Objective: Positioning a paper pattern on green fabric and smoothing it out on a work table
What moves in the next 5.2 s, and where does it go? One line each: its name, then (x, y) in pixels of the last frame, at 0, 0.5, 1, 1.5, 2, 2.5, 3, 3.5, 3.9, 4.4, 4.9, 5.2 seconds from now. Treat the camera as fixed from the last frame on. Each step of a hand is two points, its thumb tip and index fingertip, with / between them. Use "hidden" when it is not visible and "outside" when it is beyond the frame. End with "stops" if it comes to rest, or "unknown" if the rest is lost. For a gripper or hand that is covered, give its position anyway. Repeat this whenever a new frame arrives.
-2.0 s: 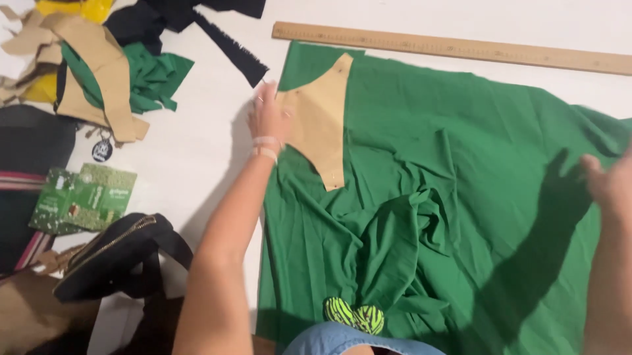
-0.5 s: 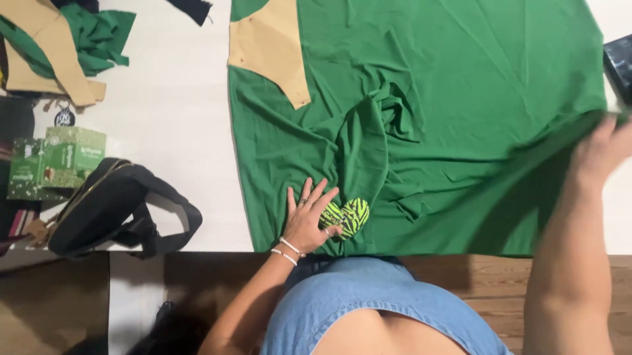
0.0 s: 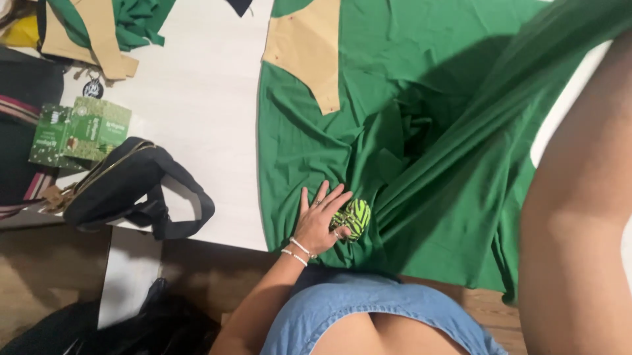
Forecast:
large green fabric: (428, 138) (416, 135) (407, 144) (407, 144) (419, 152) (413, 141) (414, 139) (408, 142) (418, 132) (414, 139) (418, 139) (425, 120)
tan paper pattern: (308, 47) (308, 47) (308, 47) (308, 47) (308, 47) (308, 47) (308, 47) (308, 47) (308, 47) (308, 47) (307, 52) (286, 90)
neon zebra-striped heart pincushion: (352, 219) (352, 219) (352, 219) (340, 210) (328, 182) (329, 178) stops
left hand: (352, 237)/(351, 193) (335, 236)/(340, 209) (331, 250)/(336, 210) (330, 222)/(339, 198) (312, 197)/(331, 172) (407, 206)/(421, 154) (449, 187)/(451, 182) (433, 165)/(432, 159) (431, 153)/(430, 147) (452, 264)/(470, 268) (318, 84)/(313, 51) (315, 122)/(296, 88)

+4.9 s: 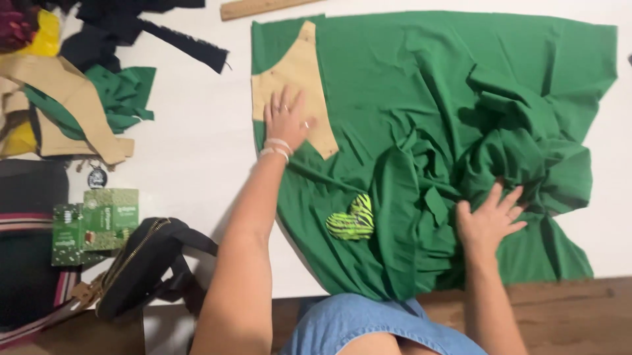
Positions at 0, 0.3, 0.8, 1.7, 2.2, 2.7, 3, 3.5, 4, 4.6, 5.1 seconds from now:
large green fabric: (425, 148) (426, 127) (402, 101) (390, 83) (401, 99) (398, 102) (398, 102) (398, 102) (406, 110) (411, 113) (425, 127)
tan paper pattern: (294, 92) (284, 133) (327, 204) (340, 191) (345, 191) (338, 191) stops
neon zebra-striped heart pincushion: (352, 220) (352, 220) (352, 220) (352, 220) (352, 220) (352, 220) (532, 135) outside outside outside outside
left hand: (313, 120)/(301, 91) (320, 158)/(294, 131) (346, 162)/(335, 142) (295, 46)/(275, 29) (340, 192)/(329, 168) (359, 198)/(348, 176) (389, 187)/(378, 163) (388, 188)/(372, 160) (392, 191)/(379, 162) (410, 168)/(413, 155) (425, 83)/(440, 59)
right hand: (462, 205)/(500, 184) (494, 145)/(504, 107) (453, 55)/(420, 36) (425, 68)/(424, 36) (456, 192)/(463, 174) (515, 152)/(518, 140) (506, 136)/(522, 119) outside (618, 117)/(618, 132) (586, 158)/(593, 165) (541, 179)/(542, 188)

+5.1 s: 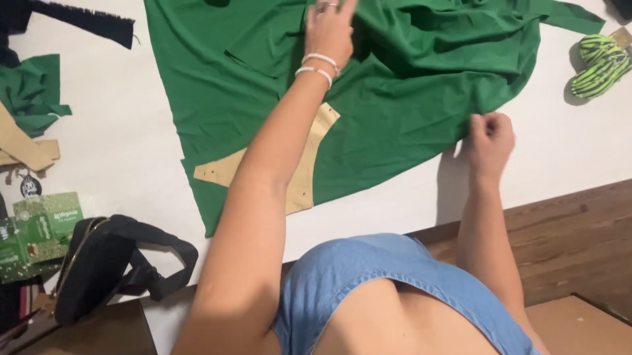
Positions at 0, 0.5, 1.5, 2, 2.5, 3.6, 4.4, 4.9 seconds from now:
large green fabric: (360, 79) (341, 79) (341, 86) (350, 80) (338, 88) (338, 88) (328, 77) (324, 60)
left hand: (347, 30)/outside (364, 138)/(367, 112) (372, 147)/(368, 113) (371, 148)/(368, 111) (388, 178)/(374, 136) (285, 200)/(261, 174) (338, 169)/(325, 133) (335, 167)/(323, 129)
right hand: (478, 118)/(480, 127) (428, 134)/(425, 118) (483, 101)/(468, 97) (538, 81)/(597, 60) (481, 134)/(486, 101) (317, 159)/(312, 122) (332, 47)/(335, 43) outside

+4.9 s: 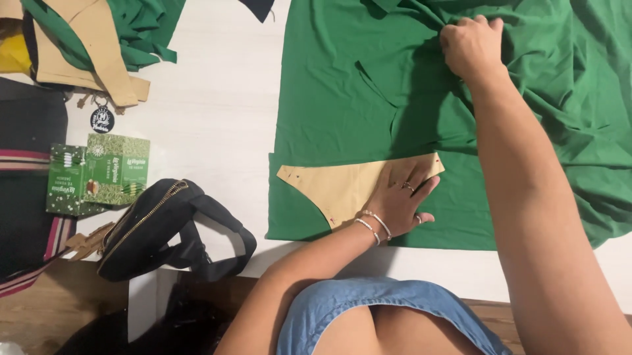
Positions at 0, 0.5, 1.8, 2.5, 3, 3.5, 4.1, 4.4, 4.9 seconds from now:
large green fabric: (449, 108) hidden (422, 153) stops
left hand: (432, 218)/(436, 178) (434, 216)/(437, 177) (382, 177)/(393, 160) (368, 217)/(373, 185) (330, 205)/(321, 175) (324, 207)/(313, 175) (331, 235)/(325, 205) (314, 235)/(301, 204) (277, 242)/(259, 234)

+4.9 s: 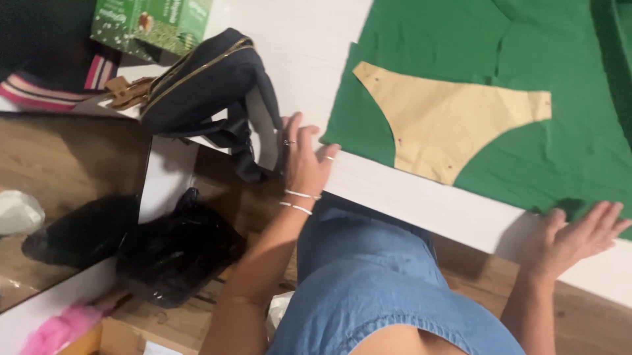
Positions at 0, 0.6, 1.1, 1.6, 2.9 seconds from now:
large green fabric: (509, 69) (509, 69) (467, 53) (479, 37) (523, 69)
left hand: (333, 145)/(317, 130) (341, 107)/(322, 86) (343, 108)/(333, 97) (339, 108)/(338, 111) (343, 101)/(344, 77)
right hand: (558, 208)/(600, 199) (360, 65)/(348, 66) (345, 88)/(342, 83) (356, 77)/(355, 76) (396, 140)/(413, 96)

